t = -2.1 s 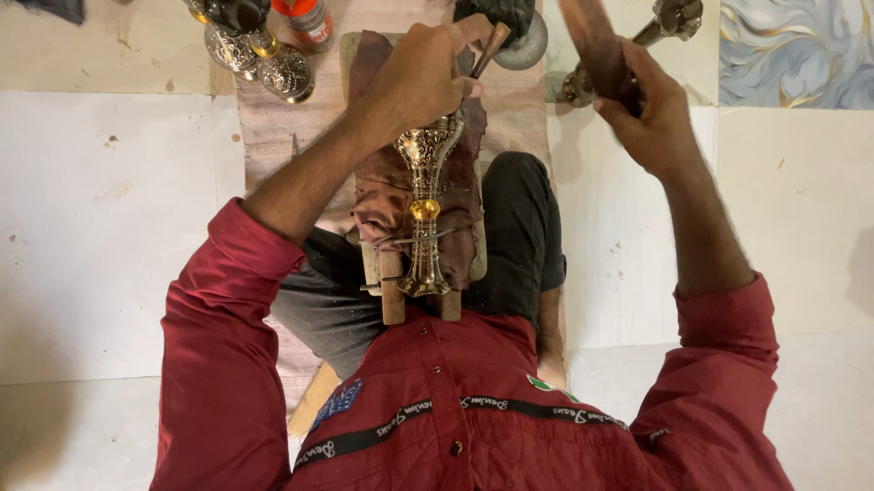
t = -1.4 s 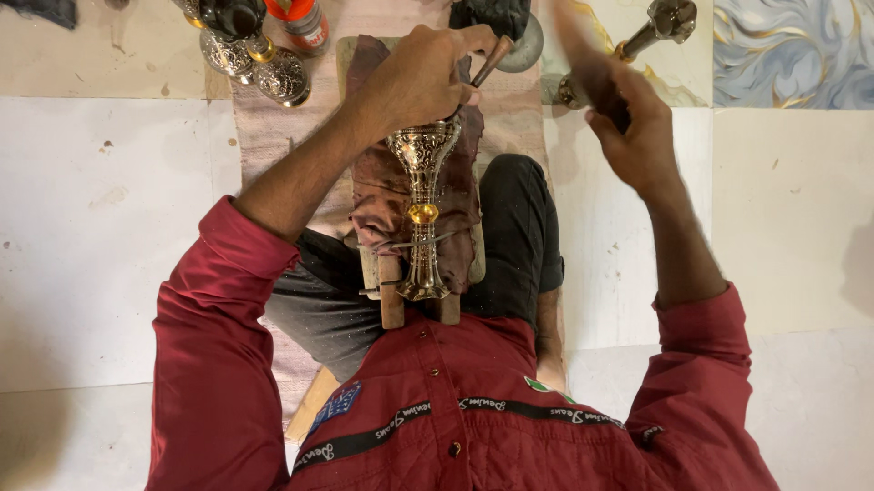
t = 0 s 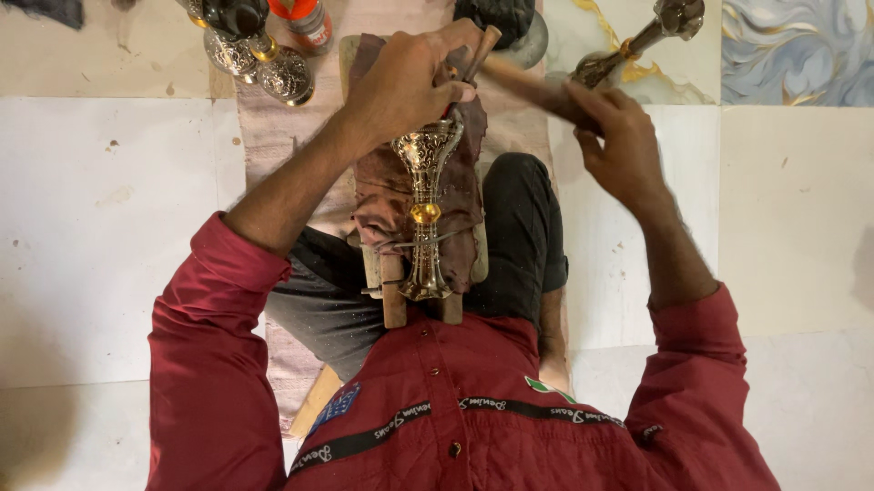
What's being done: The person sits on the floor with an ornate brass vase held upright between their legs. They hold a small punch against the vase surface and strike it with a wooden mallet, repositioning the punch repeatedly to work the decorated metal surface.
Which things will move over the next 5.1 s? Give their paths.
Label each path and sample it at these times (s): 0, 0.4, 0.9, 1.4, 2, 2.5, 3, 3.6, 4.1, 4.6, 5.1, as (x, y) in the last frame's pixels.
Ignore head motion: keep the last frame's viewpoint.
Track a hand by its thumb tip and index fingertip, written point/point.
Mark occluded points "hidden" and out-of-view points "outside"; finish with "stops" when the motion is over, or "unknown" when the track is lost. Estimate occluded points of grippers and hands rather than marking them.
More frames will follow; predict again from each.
wooden mallet stick: (544, 93) (565, 53) (591, 52) (615, 68) (607, 59) (557, 89) (527, 128) (497, 128) (518, 113) (501, 105) (510, 111)
small metal punch: (477, 63) (479, 64) (482, 62) (486, 67) (488, 67) (485, 59) (403, 122) (413, 136) (433, 135) (431, 138) (420, 139)
left hand: (473, 91)/(476, 49) (475, 92)/(482, 47) (478, 93)/(490, 48) (477, 97)/(495, 47) (476, 96)/(493, 53) (477, 85)/(494, 39) (418, 147)/(407, 94) (428, 161)/(412, 119) (439, 162)/(431, 119) (438, 160)/(429, 122) (439, 160)/(425, 125)
right hand: (575, 132)/(571, 81) (594, 97)/(617, 36) (597, 106)/(610, 45) (594, 110)/(620, 52) (593, 118)/(616, 64) (574, 147)/(586, 90) (537, 185)/(544, 134) (534, 175)/(528, 127) (557, 136)/(525, 97) (550, 120)/(512, 81) (557, 122)/(503, 91)

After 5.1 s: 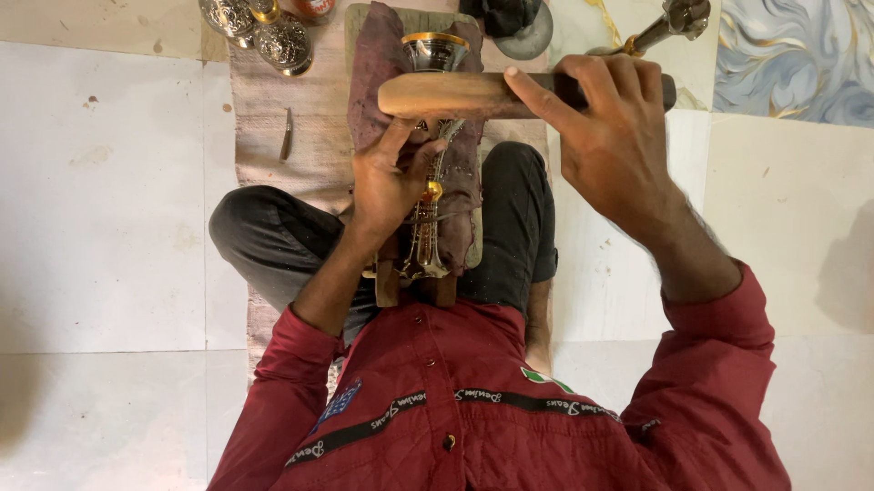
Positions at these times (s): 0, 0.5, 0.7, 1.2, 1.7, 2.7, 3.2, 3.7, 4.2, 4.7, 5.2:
wooden mallet stick: (519, 95) (528, 92) (532, 78) (504, 61) (470, 56) (510, 47) (432, 53) (420, 51) (430, 52) (458, 207) (454, 196)
small metal punch: (421, 121) (410, 122) (410, 119) (411, 122) (409, 123) (399, 118) (401, 120) (394, 125) (394, 128) (375, 188) (369, 171)
ornate brass vase with gold band: (433, 160) (433, 160) (433, 160) (433, 160) (433, 160) (433, 160) (433, 160) (433, 160) (433, 160) (436, 141) (423, 135)
left hand: (439, 145)/(427, 107) (423, 143)/(404, 102) (427, 141)/(407, 102) (428, 141)/(412, 103) (429, 139)/(402, 102) (416, 138)/(386, 97) (420, 137)/(387, 98) (417, 138)/(389, 108) (416, 136)/(383, 111) (399, 182)/(372, 171) (386, 179)/(364, 160)
right hand: (565, 111)/(514, 74) (570, 107)/(524, 79) (570, 95)/(525, 69) (541, 71)/(473, 45) (531, 75)/(461, 43) (537, 50)/(482, 31) (473, 37)/(414, 23) (446, 56)/(408, 38) (472, 70)/(411, 37) (438, 266)/(448, 229) (426, 261)/(431, 229)

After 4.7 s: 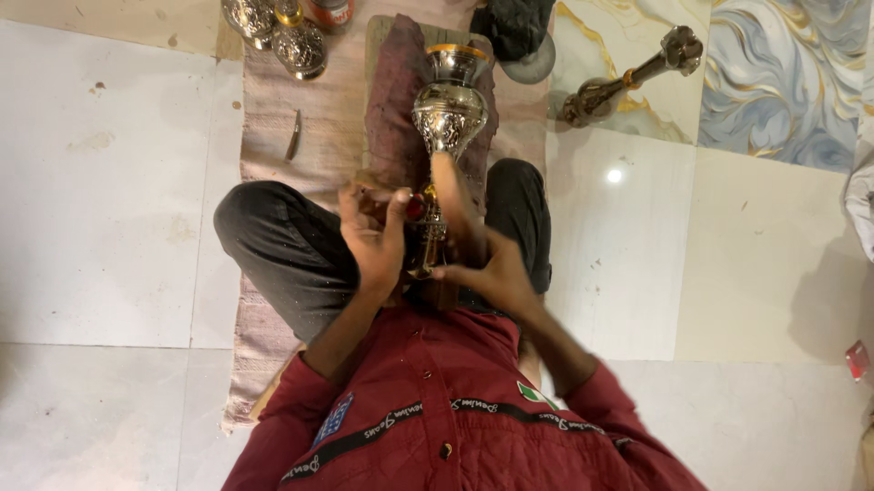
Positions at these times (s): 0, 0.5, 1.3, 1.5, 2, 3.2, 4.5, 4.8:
wooden mallet stick: (460, 218) (457, 207) (465, 229) (462, 223) (467, 218) (551, 106) (547, 108) (540, 104)
small metal punch: (380, 195) (377, 178) (384, 198) (385, 200) (394, 194) (416, 126) (417, 139) (421, 143)
left hand: (404, 190)/(378, 178) (393, 186)/(372, 167) (402, 203)/(381, 189) (403, 204)/(378, 190) (413, 204)/(390, 176) (427, 137)/(410, 112) (431, 147)/(413, 130) (435, 142)/(420, 126)
right hand: (438, 275)/(448, 239) (426, 270)/(431, 238) (434, 291)/(441, 256) (423, 285)/(440, 248) (424, 277)/(443, 248) (581, 123)/(545, 91) (560, 118)/(524, 96) (565, 118)/(525, 93)

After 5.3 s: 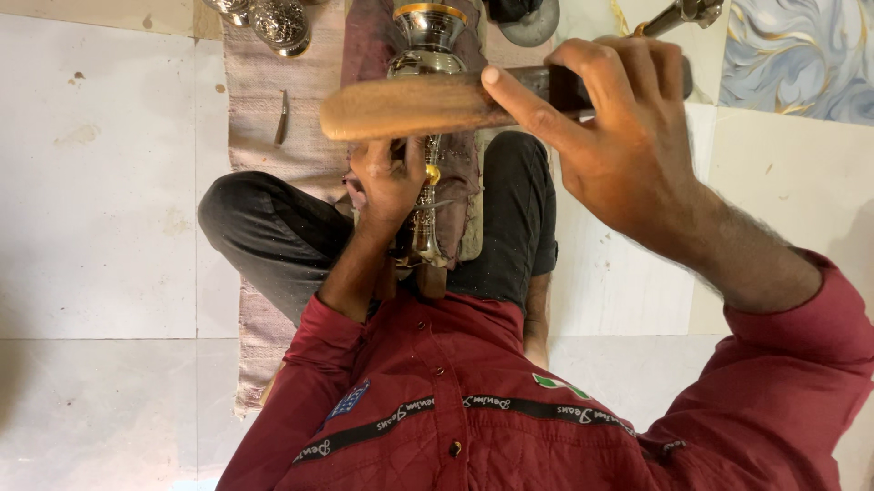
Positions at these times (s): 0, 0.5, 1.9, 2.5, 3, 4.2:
wooden mallet stick: (505, 98) (542, 95) (540, 107) (559, 83) (561, 55) (569, 76)
left hand: (418, 127)/(404, 116) (418, 132)/(408, 118) (419, 128)/(414, 113) (435, 114)/(427, 69) (438, 114)/(430, 66) (434, 113)/(436, 64)
right hand: (562, 98)/(484, 77) (548, 101)/(494, 86) (572, 112)/(528, 94) (598, 108)/(555, 69) (619, 88)/(577, 43) (611, 89)/(564, 57)

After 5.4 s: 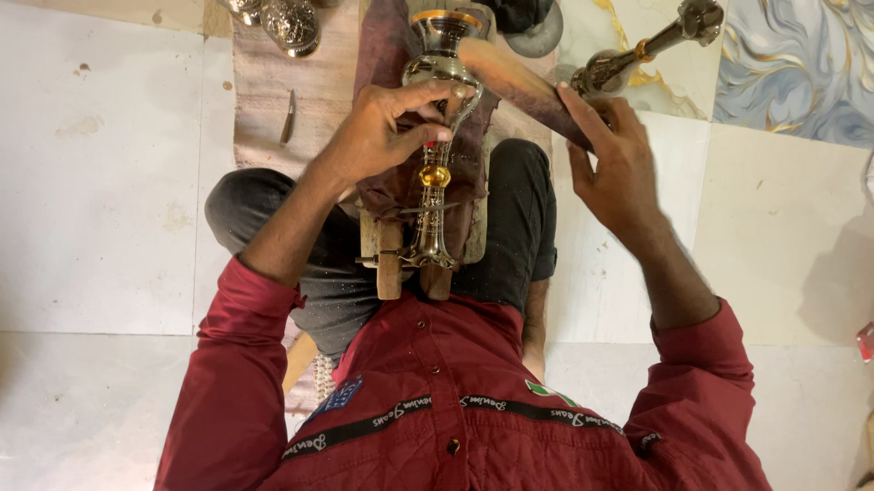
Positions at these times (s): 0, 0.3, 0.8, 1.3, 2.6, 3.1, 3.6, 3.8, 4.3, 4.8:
wooden mallet stick: (541, 101) (564, 106) (566, 99) (579, 82) (577, 84) (569, 109) (542, 102) (535, 115) (517, 150) (531, 137)
small metal punch: (456, 104) (457, 104) (457, 108) (462, 104) (462, 108) (459, 108) (385, 55) (389, 51) (501, 39) (514, 60)
left hand: (446, 132)/(459, 88) (451, 134)/(464, 87) (450, 133)/(462, 86) (447, 132)/(462, 87) (450, 135)/(468, 93) (449, 133)/(468, 101) (398, 80)/(380, 34) (402, 73)/(383, 24) (490, 68)/(515, 19) (494, 76)/(528, 57)
right hand: (572, 143)/(563, 86) (597, 121)/(567, 86) (598, 122)/(579, 77) (589, 133)/(604, 68) (600, 132)/(608, 69) (605, 133)/(585, 93) (572, 149)/(570, 95) (560, 163)/(563, 110) (519, 200)/(533, 154) (527, 190)/(545, 143)

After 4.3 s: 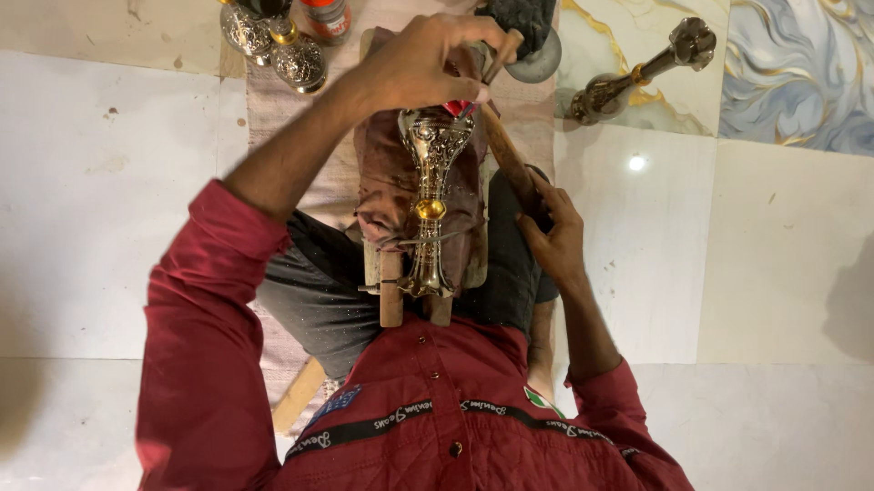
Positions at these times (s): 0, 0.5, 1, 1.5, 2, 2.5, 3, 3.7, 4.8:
wooden mallet stick: (516, 170) (528, 159) (583, 115) (598, 106) (534, 150) (589, 102) (569, 110) (598, 102) (560, 134)
small metal punch: (493, 71) (506, 89) (508, 89) (503, 82) (503, 76) (501, 74) (496, 71) stops
left hand: (484, 97)/(505, 52) (488, 105)/(520, 85) (488, 107)/(520, 89) (486, 101)/(516, 68) (482, 100)/(515, 79) (482, 98)/(508, 74) stops
right hand: (520, 219)/(532, 174) (527, 209)/(543, 163) (568, 171)/(597, 124) (575, 165)/(607, 113) (561, 190)/(553, 142) (581, 152)/(606, 103) (570, 161)/(591, 111) (590, 148)/(607, 109) (592, 168)/(576, 121)

